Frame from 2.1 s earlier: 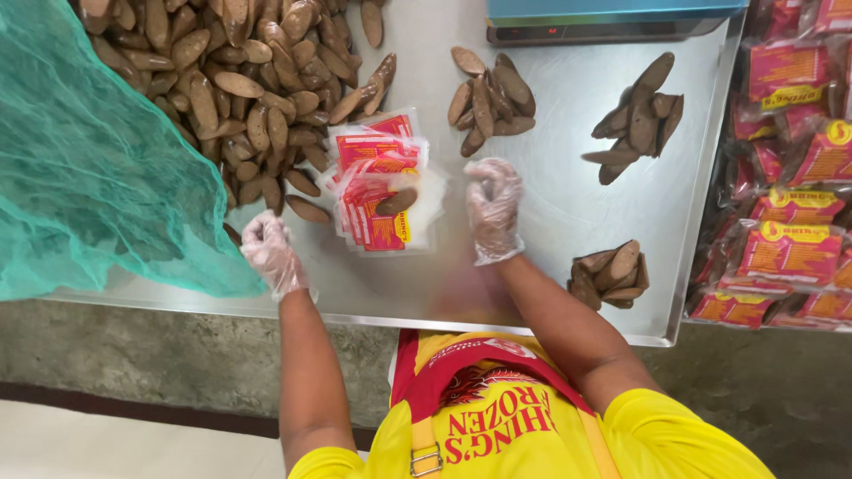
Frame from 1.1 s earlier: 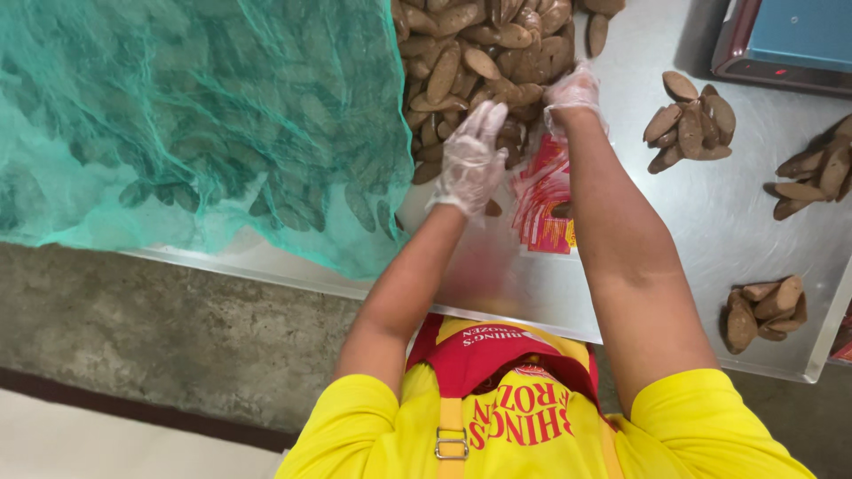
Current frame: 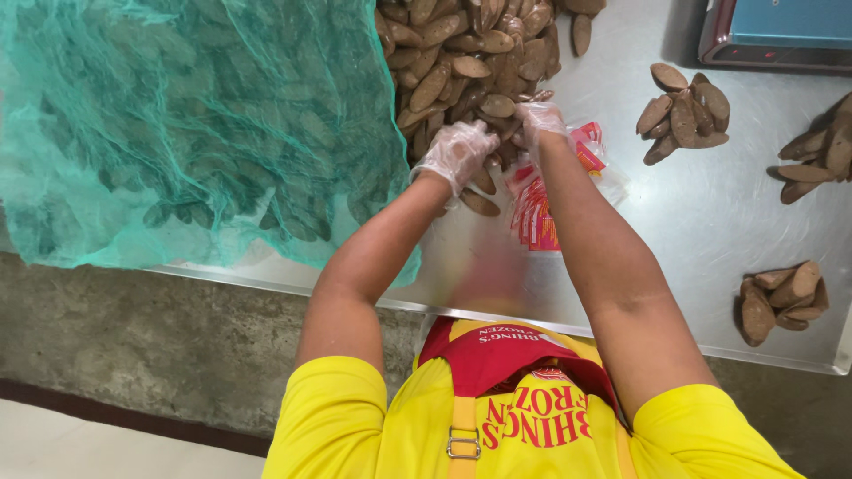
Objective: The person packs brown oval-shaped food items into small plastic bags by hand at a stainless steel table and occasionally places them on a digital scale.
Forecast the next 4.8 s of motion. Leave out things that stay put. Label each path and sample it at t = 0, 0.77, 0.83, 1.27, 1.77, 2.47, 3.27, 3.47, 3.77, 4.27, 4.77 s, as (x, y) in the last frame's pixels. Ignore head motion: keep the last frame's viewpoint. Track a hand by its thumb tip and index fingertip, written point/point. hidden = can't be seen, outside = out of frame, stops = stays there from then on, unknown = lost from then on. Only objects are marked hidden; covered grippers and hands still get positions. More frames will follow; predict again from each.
bunch of brown oval slices: (519, 126) (677, 46) (726, 24) outside outside stops
handful of brown oval slices: (473, 130) (523, 2) outside outside hidden hidden hidden hidden hidden hidden hidden
brown oval slice: (479, 202) (479, 202) (479, 202) (479, 202) (479, 202) (479, 202) (457, 193) (460, 188) (599, 163) hidden hidden
left hand: (484, 164)/(489, 141) outside outside outside outside (348, 153)/(351, 157) (394, 192)/(394, 188) (401, 189)/(398, 178) (403, 181)/(400, 166) (391, 169)/(380, 144) (389, 122)/(389, 112)
right hand: (512, 103)/(511, 107) outside/(680, 10) outside outside (661, 143)/(655, 133) (524, 160)/(518, 151) (461, 202)/(462, 184) (451, 195)/(458, 173) (609, 131)/(615, 126) (753, 33)/(759, 37) (656, 249)/(666, 243)

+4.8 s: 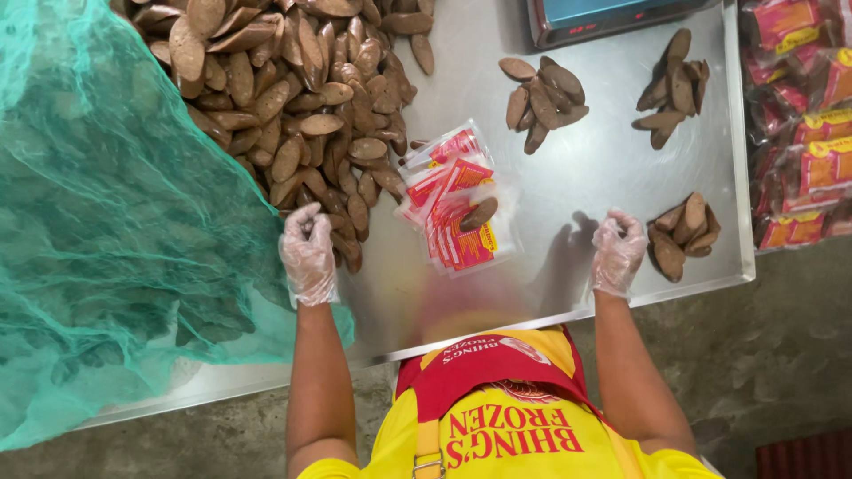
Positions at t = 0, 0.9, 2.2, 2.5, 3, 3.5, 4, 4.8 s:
brown oval slice: (351, 255) (351, 255) (402, 255) (393, 236) (469, 119) (470, 63) (465, 60) hidden
left hand: (324, 217)/(319, 208) (340, 253)/(334, 247) (409, 259)/(392, 249) (396, 252)/(398, 251) (469, 133)/(462, 118) (472, 78)/(459, 63) (465, 76)/(452, 64) (555, 66)/(548, 66)
right hand: (607, 217)/(612, 208) (552, 230)/(550, 224) (537, 261)/(530, 255) (552, 241)/(544, 236) (617, 96)/(605, 97) outside outside (605, 199)/(587, 193)

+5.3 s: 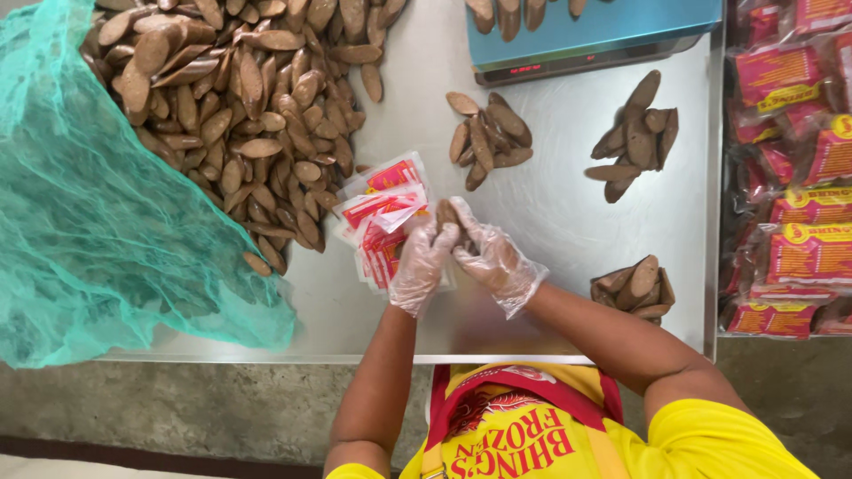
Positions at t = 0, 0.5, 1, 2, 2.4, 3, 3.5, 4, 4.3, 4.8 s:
bunch of brown oval slices: (519, 12) (519, 12) (519, 12) (519, 12) (519, 12) (519, 12) (519, 12) (519, 12) (519, 12) outside
brown oval slice: (447, 217) (273, 234) hidden hidden hidden hidden hidden hidden hidden hidden
brown oval slice: hidden hidden (265, 217) (300, 151) (419, 48) outside outside outside outside hidden
brown oval slice: hidden hidden hidden hidden hidden (535, 236) (400, 243) (252, 251) hidden hidden
left hand: (453, 229)/(463, 230) (289, 241)/(279, 227) (262, 221)/(265, 214) (280, 163)/(298, 146) (400, 51)/(409, 36) (444, 69)/(450, 58) (402, 256)/(421, 236) (274, 257)/(261, 242) (322, 181)/(303, 156) outside
right hand: (458, 247)/(457, 196) (408, 300)/(385, 279) (401, 301)/(384, 290) outside outside (547, 215)/(541, 213) (412, 236)/(408, 232) (390, 308)/(376, 284) (478, 216)/(474, 202) outside

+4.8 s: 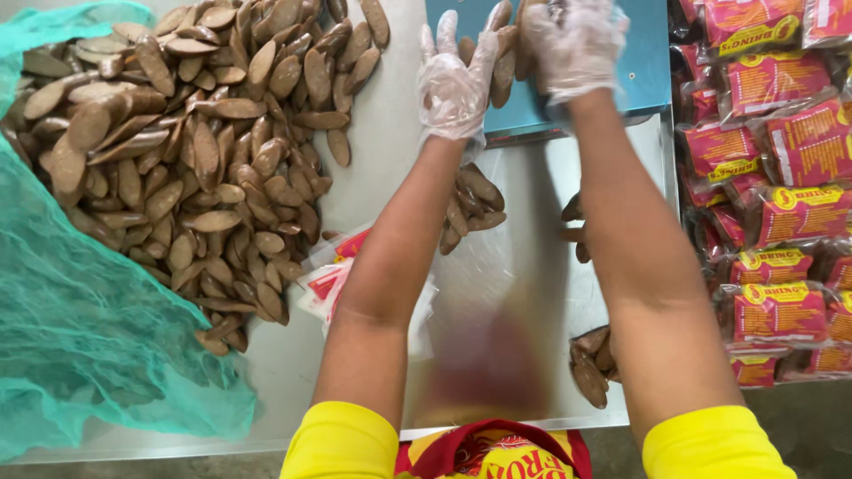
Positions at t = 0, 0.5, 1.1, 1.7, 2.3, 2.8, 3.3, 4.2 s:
bunch of brown oval slices: (513, 51) (439, 60) (521, 352) (526, 386) (488, 403) (500, 394) stops
red and yellow printed plastic bag: (394, 361) (394, 361) (394, 361) (394, 361) (405, 334) (428, 331) (416, 362) (484, 404)
left hand: (488, 44)/(446, 22) (422, 62)/(428, 47) (508, 336)/(505, 313) (526, 381)/(527, 357) (439, 361)/(425, 356) (423, 347)/(425, 344) (402, 353)/(406, 351) (505, 410)/(511, 389)
right hand: (526, 16)/outside (434, 56)/(442, 22) (521, 344)/(525, 315) (523, 378)/(532, 351) (487, 402)/(484, 382) (522, 371)/(514, 357) (498, 363)/(508, 344) (489, 404)/(506, 408)

